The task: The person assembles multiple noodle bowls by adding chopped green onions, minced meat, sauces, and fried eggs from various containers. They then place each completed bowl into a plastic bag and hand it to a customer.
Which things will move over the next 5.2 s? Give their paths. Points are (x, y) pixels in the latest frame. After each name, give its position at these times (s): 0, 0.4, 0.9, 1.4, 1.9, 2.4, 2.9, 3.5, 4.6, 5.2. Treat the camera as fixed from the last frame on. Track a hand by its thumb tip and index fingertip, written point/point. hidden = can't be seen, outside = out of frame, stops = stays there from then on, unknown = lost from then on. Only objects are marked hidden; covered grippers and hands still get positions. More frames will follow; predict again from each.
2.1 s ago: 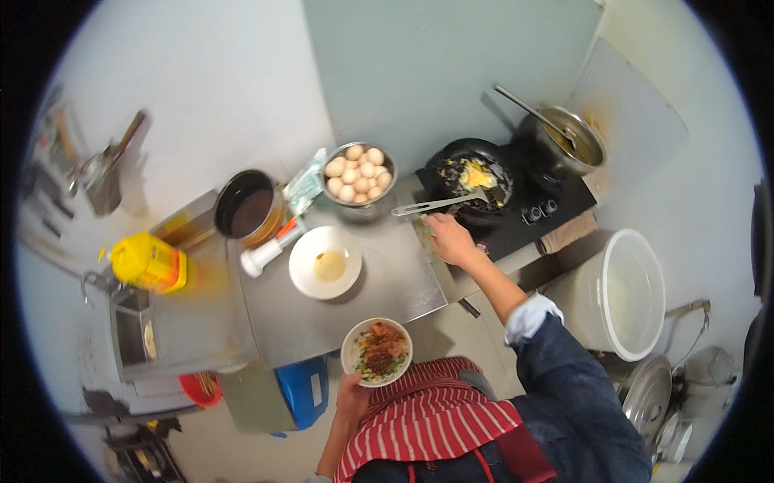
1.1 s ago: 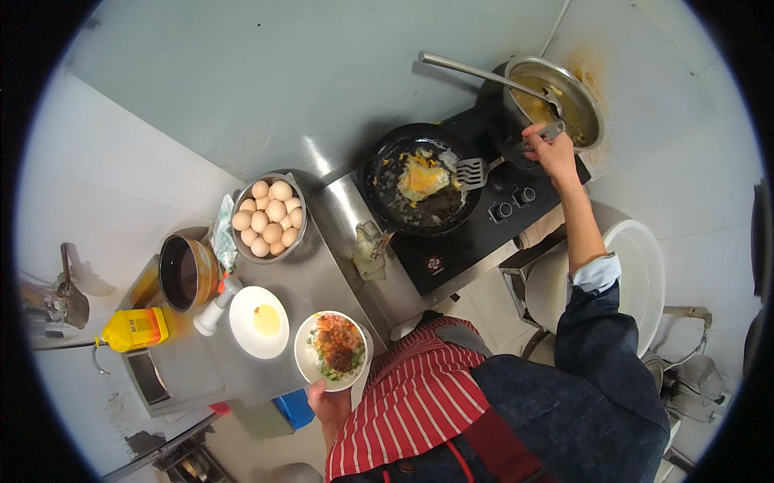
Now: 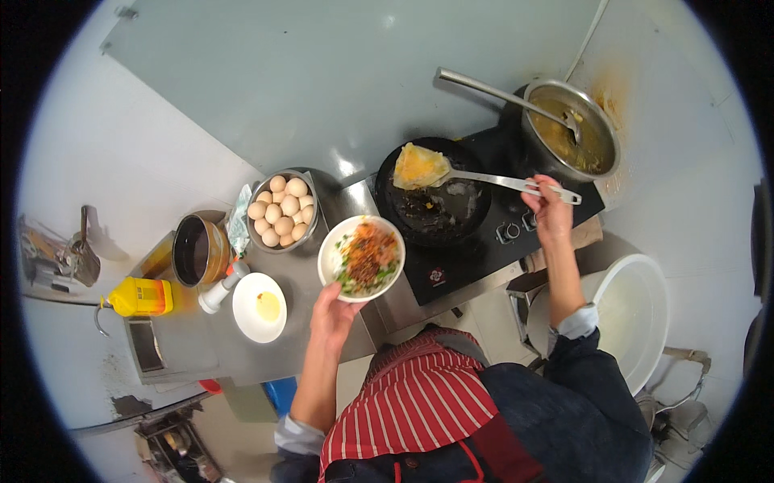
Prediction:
white paper noodle bowl: (362, 258) (402, 222) (393, 246) (351, 308) (333, 327) (336, 328) (333, 336) (338, 334) (389, 247) (382, 249)
slotted metal spatula: (493, 180) (521, 163) (519, 157) (503, 174) (450, 191) (470, 189) (449, 187) (450, 195) (505, 186) (507, 215)
fried egg: (420, 167) (410, 192) (390, 252) (352, 313) (335, 333) (337, 332) (332, 341) (336, 338) (387, 248) (380, 252)
left hand: (336, 285)/(344, 268) (376, 239)/(383, 232) (368, 272)/(371, 256) (333, 334)/(338, 315) (317, 355)/(325, 335) (319, 356)/(326, 335) (319, 365)/(323, 342) (322, 361)/(327, 339) (364, 270)/(370, 262) (358, 272)/(365, 263)
right hand: (540, 185)/(535, 180) (604, 144)/(592, 134) (605, 116)/(586, 110) (536, 160)/(531, 159) (492, 195)/(489, 191) (508, 179)/(504, 176) (495, 188)/(490, 182) (492, 198)/(488, 193) (612, 211)/(603, 195) (616, 224)/(604, 209)

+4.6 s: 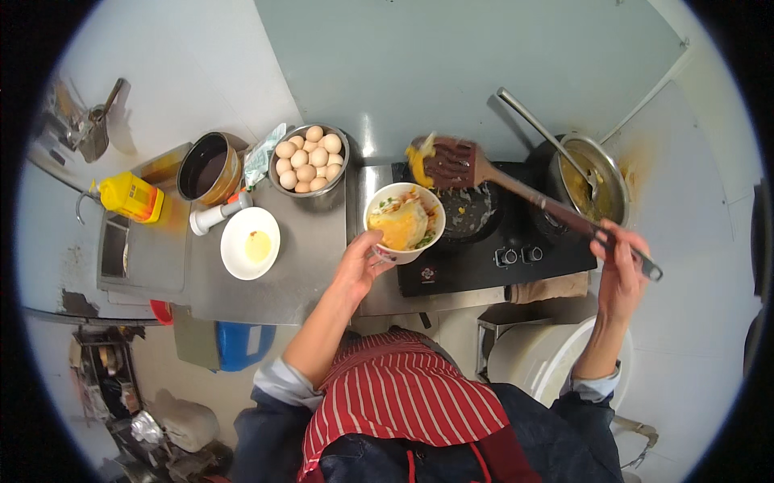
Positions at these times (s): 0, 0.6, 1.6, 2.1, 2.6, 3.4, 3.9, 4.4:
white paper noodle bowl: (404, 222) (397, 222) (297, 293) (292, 297) (298, 295) (393, 193) (394, 189) (311, 306)
slotted metal spatula: (530, 196) (530, 213) (481, 204) (471, 189) (470, 189) (513, 166) (519, 171) (482, 197)
fried egg: (399, 225) (391, 226) (297, 302) (292, 305) (298, 302) (390, 200) (389, 196) (310, 314)
left hand: (375, 233)/(379, 231) (368, 234)/(373, 231) (276, 317)/(285, 298) (274, 322)/(280, 302) (279, 318)/(285, 299) (365, 211)/(371, 210) (368, 206)/(374, 205) (308, 324)/(315, 305)
right hand: (614, 242)/(610, 228) (619, 244)/(612, 231) (523, 210)/(520, 207) (511, 202)/(510, 198) (510, 209)/(509, 204) (612, 246)/(610, 235) (622, 234)/(618, 222) (511, 218)/(513, 208)

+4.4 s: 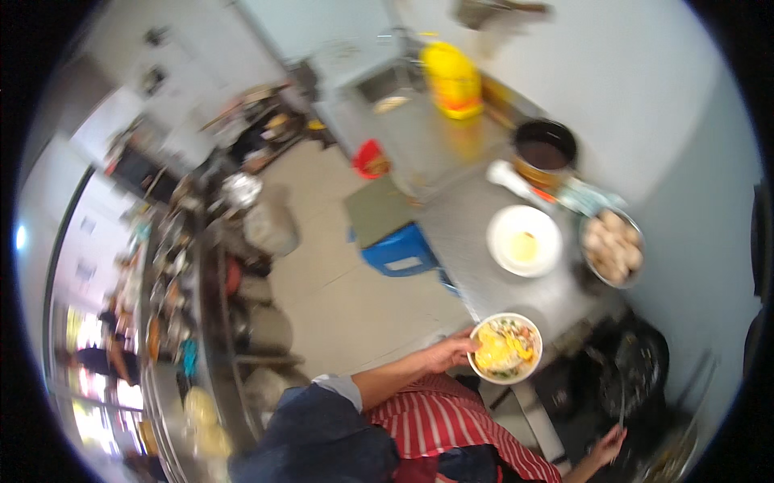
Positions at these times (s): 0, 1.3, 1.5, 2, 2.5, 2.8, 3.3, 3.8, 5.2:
white paper noodle bowl: (505, 348) (198, 310) (183, 300) (180, 287) (181, 281) stops
fried egg: (497, 350) (199, 312) (184, 301) (181, 288) (181, 281) stops
clear plastic bag: hidden hidden hidden hidden (257, 198) (265, 208) (201, 227) (186, 256) (185, 273)
left hand: (478, 345)/(490, 334) (212, 328)/(219, 327) (196, 318)/(202, 318) (191, 306)/(199, 308) (206, 302)/(220, 303) (213, 276)/(224, 281) (194, 230)/(204, 232) (189, 258)/(190, 260) (179, 288)/(180, 294)
right hand: (614, 432)/(622, 428) (343, 246)/(343, 247) (316, 218)/(314, 219) (248, 226)/(252, 227) (256, 197)/(265, 192) (270, 200)/(274, 200) (206, 223)/(206, 231) (185, 253)/(186, 260) (183, 266)/(184, 269)

